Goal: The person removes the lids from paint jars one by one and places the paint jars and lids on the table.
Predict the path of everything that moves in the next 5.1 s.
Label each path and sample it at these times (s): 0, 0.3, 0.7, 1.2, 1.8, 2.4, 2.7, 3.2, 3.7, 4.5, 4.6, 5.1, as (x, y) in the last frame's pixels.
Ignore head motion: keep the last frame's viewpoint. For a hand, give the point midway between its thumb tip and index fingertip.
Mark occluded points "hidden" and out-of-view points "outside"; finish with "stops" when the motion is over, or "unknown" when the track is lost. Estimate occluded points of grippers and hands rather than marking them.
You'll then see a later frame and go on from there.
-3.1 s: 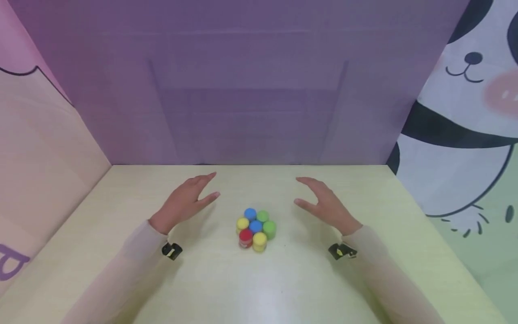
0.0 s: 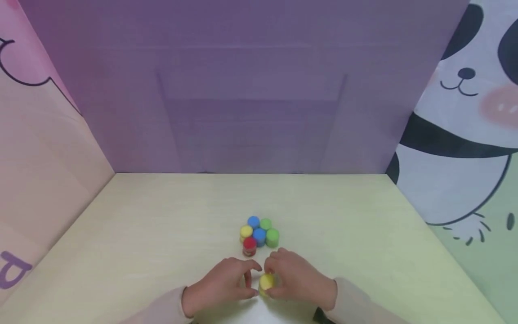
left hand: (262, 283) (267, 289) stops

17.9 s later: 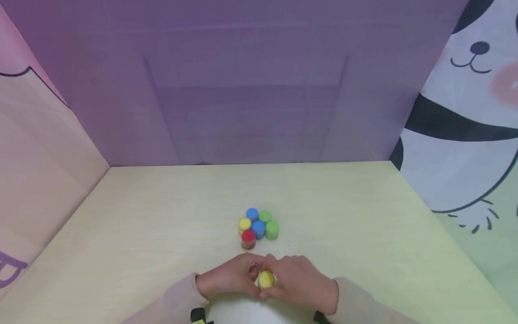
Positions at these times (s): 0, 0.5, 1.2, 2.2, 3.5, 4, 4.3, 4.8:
yellow paint jar: (266, 283) (266, 286) hidden (267, 284) (265, 287) (265, 278) (258, 270) (237, 251)
yellow jar lid: (266, 278) (267, 277) (267, 278) (266, 278) (271, 271) (281, 253) (286, 242) (293, 226)
right hand: (266, 285) (266, 280) (269, 280) (264, 284) (272, 274) (281, 255) (286, 244) (295, 228)

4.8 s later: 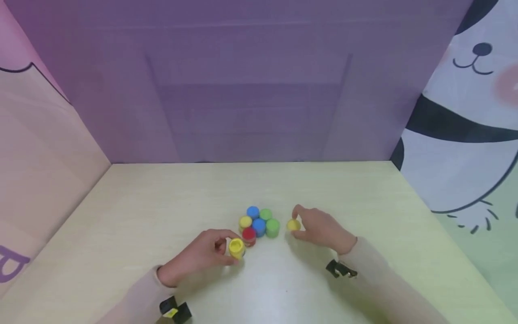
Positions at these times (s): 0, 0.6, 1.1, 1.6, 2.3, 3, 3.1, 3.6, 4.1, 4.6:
yellow paint jar: (237, 248) (217, 226) (217, 213) (219, 212) stops
yellow jar lid: (294, 225) (293, 212) stops
green paint jar with lid: (273, 228) (273, 228) (273, 228) (273, 228) (273, 228) (271, 227) (272, 227) (274, 229) (272, 239) (265, 256)
left hand: (242, 252) (222, 229) (221, 215) (223, 214) (225, 214) (224, 212) (222, 210) (225, 210) (246, 235) (258, 254)
right hand: (295, 226) (295, 213) (295, 212) (293, 211) (276, 227) (272, 227) (272, 227) (275, 229) (273, 239) (267, 256)

